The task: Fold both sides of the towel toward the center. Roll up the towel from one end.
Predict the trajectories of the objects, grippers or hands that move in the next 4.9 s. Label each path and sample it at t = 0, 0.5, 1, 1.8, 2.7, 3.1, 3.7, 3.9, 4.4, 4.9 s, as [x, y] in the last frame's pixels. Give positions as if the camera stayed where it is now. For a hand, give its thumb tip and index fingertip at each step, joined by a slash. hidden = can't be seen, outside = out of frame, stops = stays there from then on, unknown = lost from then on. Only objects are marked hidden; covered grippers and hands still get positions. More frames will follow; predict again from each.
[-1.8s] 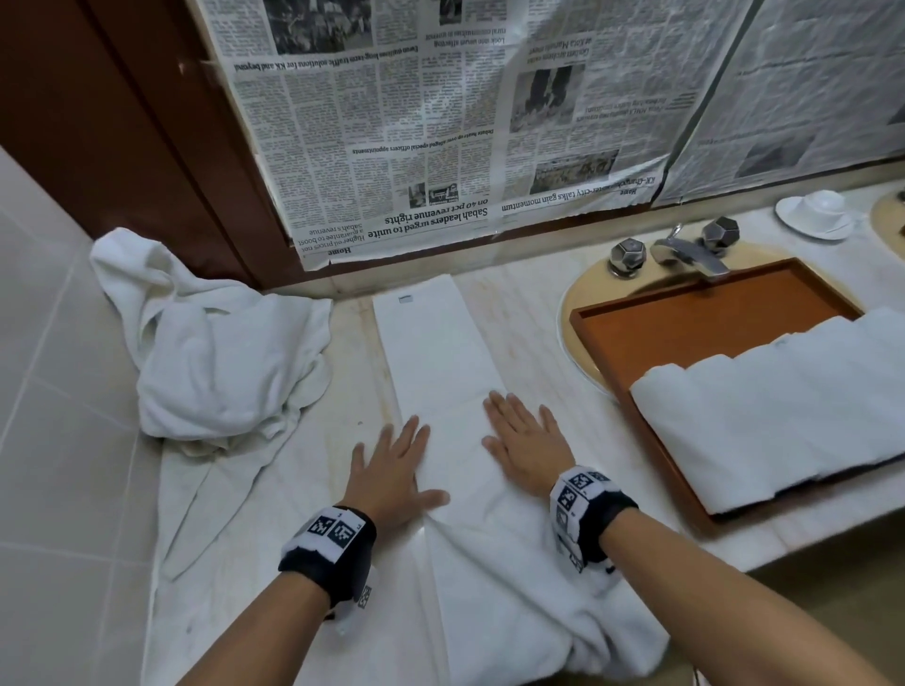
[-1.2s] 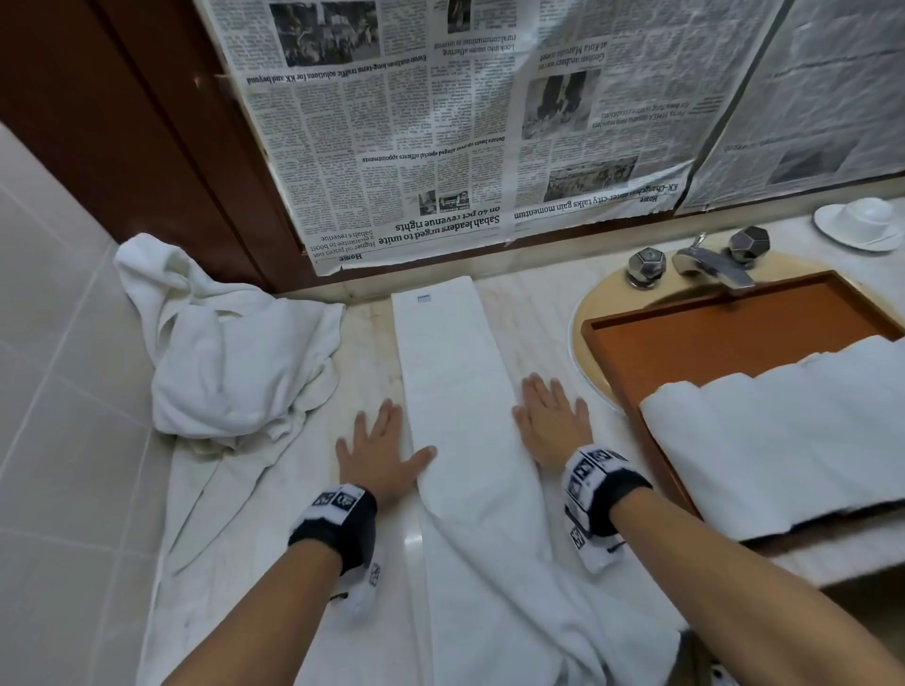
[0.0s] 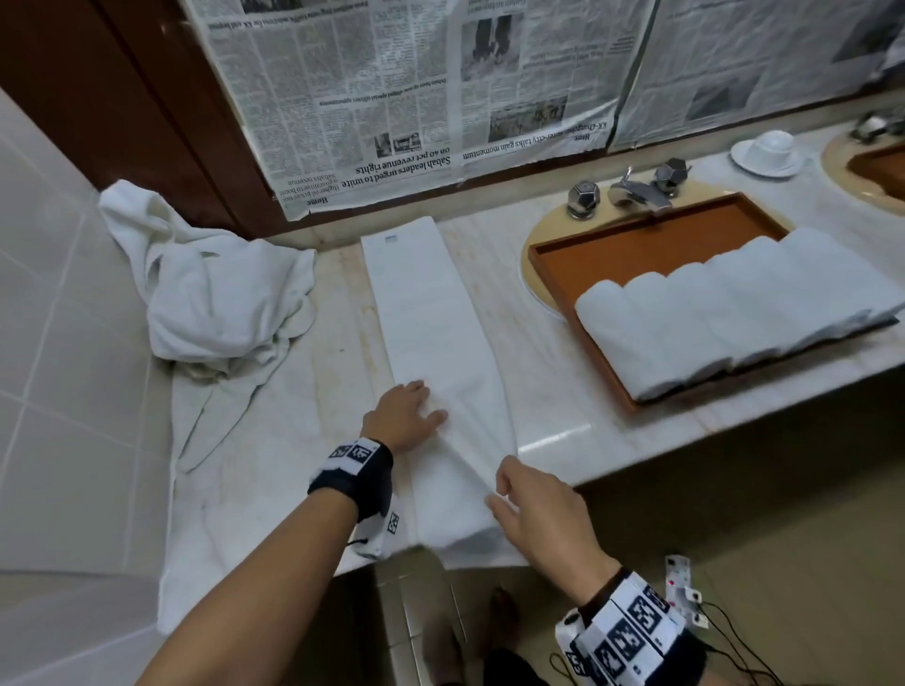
white towel with small label: [445, 389] [453, 419] [443, 392] [453, 372] [444, 368] [444, 368] [444, 368] [449, 363] stops
left hand: [444, 411]/[426, 391] [423, 432]/[420, 395] [432, 441]/[424, 405] [436, 361]/[415, 337] [439, 407]/[423, 379] [435, 447]/[419, 419] [442, 440]/[422, 405] [463, 486]/[456, 453] [457, 515]/[468, 481] [453, 464]/[449, 462]
right hand: [482, 495]/[498, 492] [431, 583]/[428, 581] [488, 443]/[486, 409] [471, 343]/[469, 317] [504, 379]/[496, 350] [506, 418]/[505, 385] [484, 426]/[477, 396] [501, 474]/[493, 444] [525, 483]/[521, 476] [500, 448]/[498, 437]

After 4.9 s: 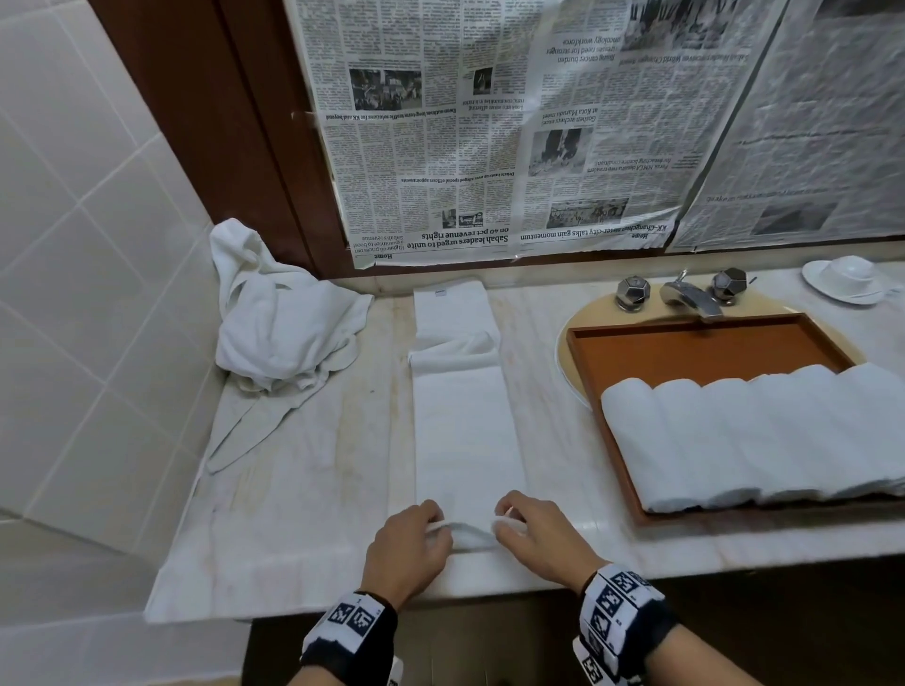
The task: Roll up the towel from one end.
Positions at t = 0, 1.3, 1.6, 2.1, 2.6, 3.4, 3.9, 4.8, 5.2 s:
left hand: [444, 530]/[442, 526] [433, 520]/[435, 512] [431, 528]/[436, 519] [437, 532]/[439, 519] [428, 533]/[431, 519] [434, 497]/[431, 488] [447, 537]/[439, 501] [463, 517]/[448, 484] [453, 530]/[447, 493]
right hand: [493, 525]/[495, 513] [516, 509]/[510, 496] [509, 555]/[512, 536] [509, 520]/[502, 504] [512, 595]/[512, 553] [499, 494]/[495, 483] [502, 512]/[496, 473] [496, 511]/[497, 466] [501, 515]/[501, 474]

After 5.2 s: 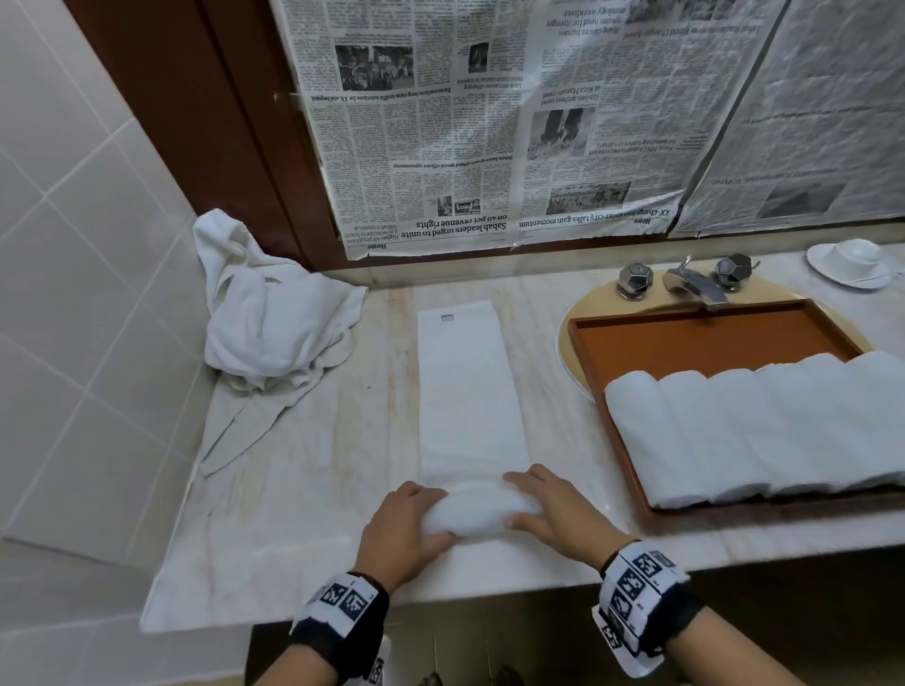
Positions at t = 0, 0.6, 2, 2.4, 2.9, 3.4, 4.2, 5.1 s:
white towel with small label: [472, 438] [474, 438] [481, 460] [477, 460] [483, 466] [479, 461] [482, 471] [482, 487]
left hand: [455, 531]/[448, 492] [458, 524]/[448, 475] [469, 541]/[451, 478] [475, 530]/[461, 499] [484, 529]/[473, 491] [482, 505]/[464, 472] [490, 526]/[471, 473] [487, 531]/[466, 484]
right hand: [505, 515]/[503, 472] [506, 509]/[502, 478] [501, 525]/[501, 504] [498, 537]/[499, 491] [500, 519]/[507, 494] [499, 519]/[503, 474] [503, 517]/[503, 482] [497, 525]/[501, 494]

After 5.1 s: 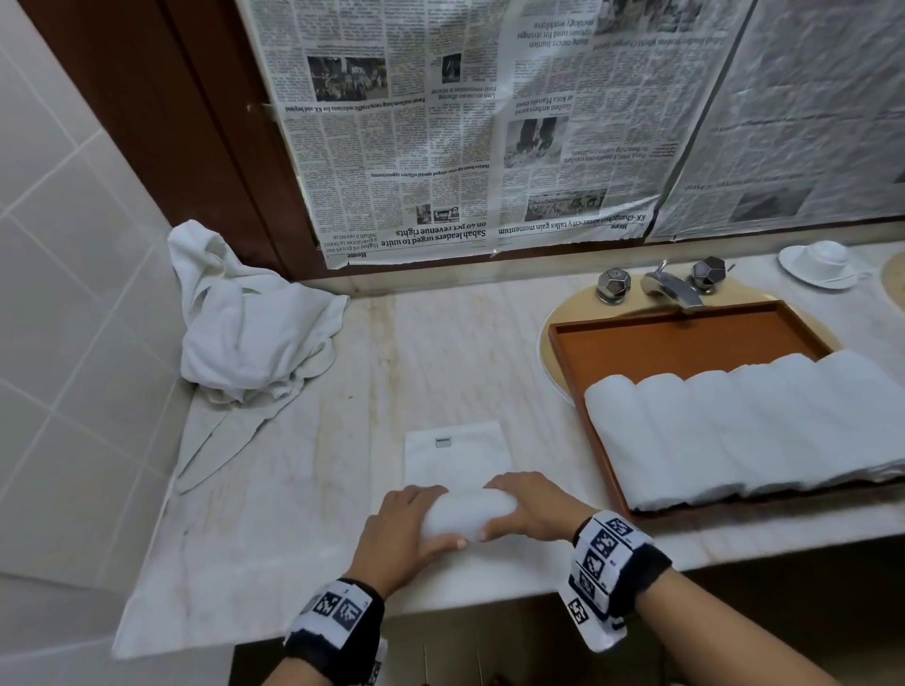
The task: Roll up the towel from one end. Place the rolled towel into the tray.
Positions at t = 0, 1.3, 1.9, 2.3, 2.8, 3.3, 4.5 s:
white towel with small label: [464, 495] [463, 502] [463, 503] [458, 529] [488, 501] [594, 371] [614, 378]
left hand: [468, 539]/[448, 492] [459, 539]/[442, 477] [462, 517]/[448, 500] [467, 549]/[444, 524] [483, 525]/[462, 487] [592, 363]/[566, 344] [612, 339]/[587, 359]
right hand: [478, 533]/[483, 501] [478, 525]/[480, 475] [483, 524]/[499, 471] [497, 557]/[503, 503] [520, 532]/[532, 479] [641, 357]/[632, 336] [654, 336]/[658, 348]

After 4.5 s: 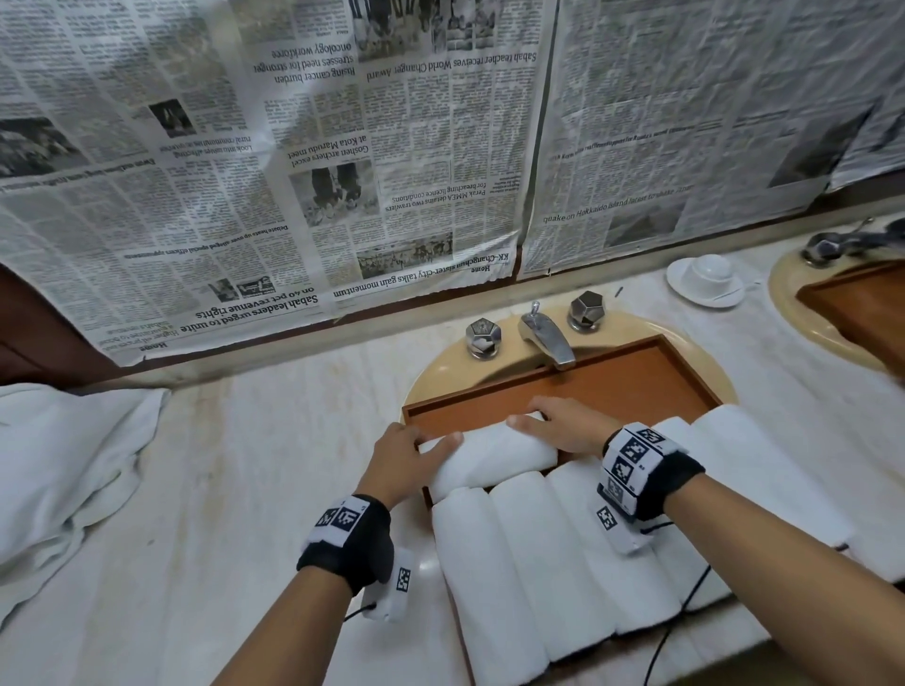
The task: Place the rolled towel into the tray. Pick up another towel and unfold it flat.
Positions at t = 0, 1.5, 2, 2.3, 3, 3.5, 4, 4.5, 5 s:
white towel with small label: [488, 455] [510, 442] [491, 442] stops
white towel: [54, 467] [54, 467] [54, 467] [54, 467] [39, 476] [5, 475] [35, 538] outside outside
left hand: [457, 434]/[432, 461] [314, 501]/[303, 469] [34, 651]/[39, 601] outside outside outside outside outside outside
right hand: [509, 421]/[525, 424] [382, 498]/[402, 435] [110, 638]/[165, 540] [17, 629]/[76, 533] outside/[9, 477] outside/[16, 491] outside outside outside

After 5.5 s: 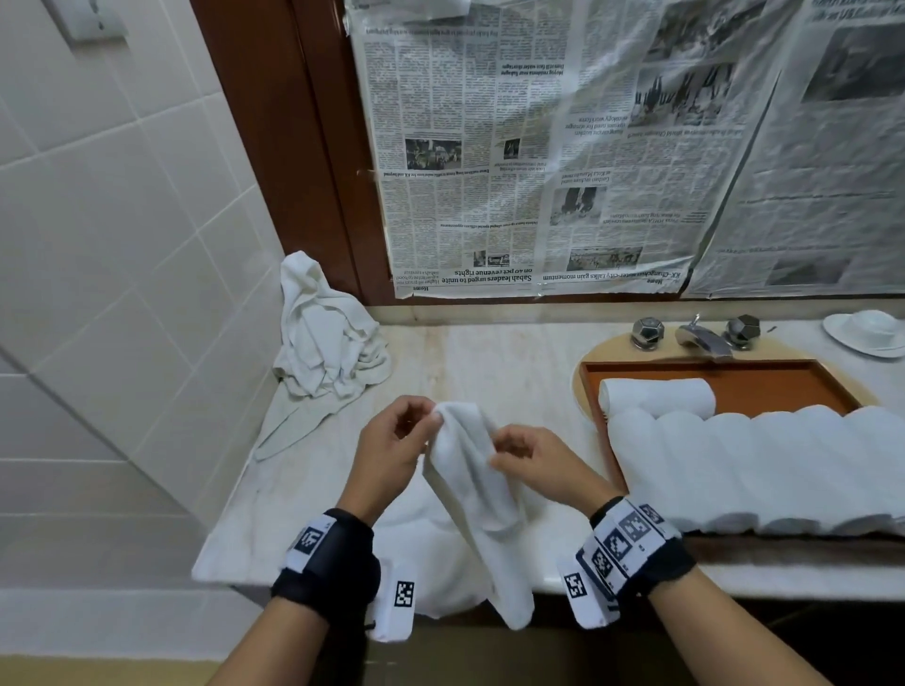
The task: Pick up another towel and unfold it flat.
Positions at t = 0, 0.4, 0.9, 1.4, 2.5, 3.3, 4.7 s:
white towel: [460, 516] [421, 505] [427, 513] [420, 518] [402, 513] [440, 594] [454, 554]
left hand: [434, 417]/[436, 417] [391, 404]/[395, 412] [427, 446]/[422, 427] [394, 441]/[393, 445] [327, 443]/[331, 445] [394, 568]/[394, 572] [327, 441]/[329, 439]
right hand: [492, 461]/[486, 456] [446, 508]/[444, 498] [454, 433]/[462, 431] [462, 479]/[471, 481] [504, 467]/[503, 471] [491, 533]/[489, 551] [583, 435]/[581, 439]

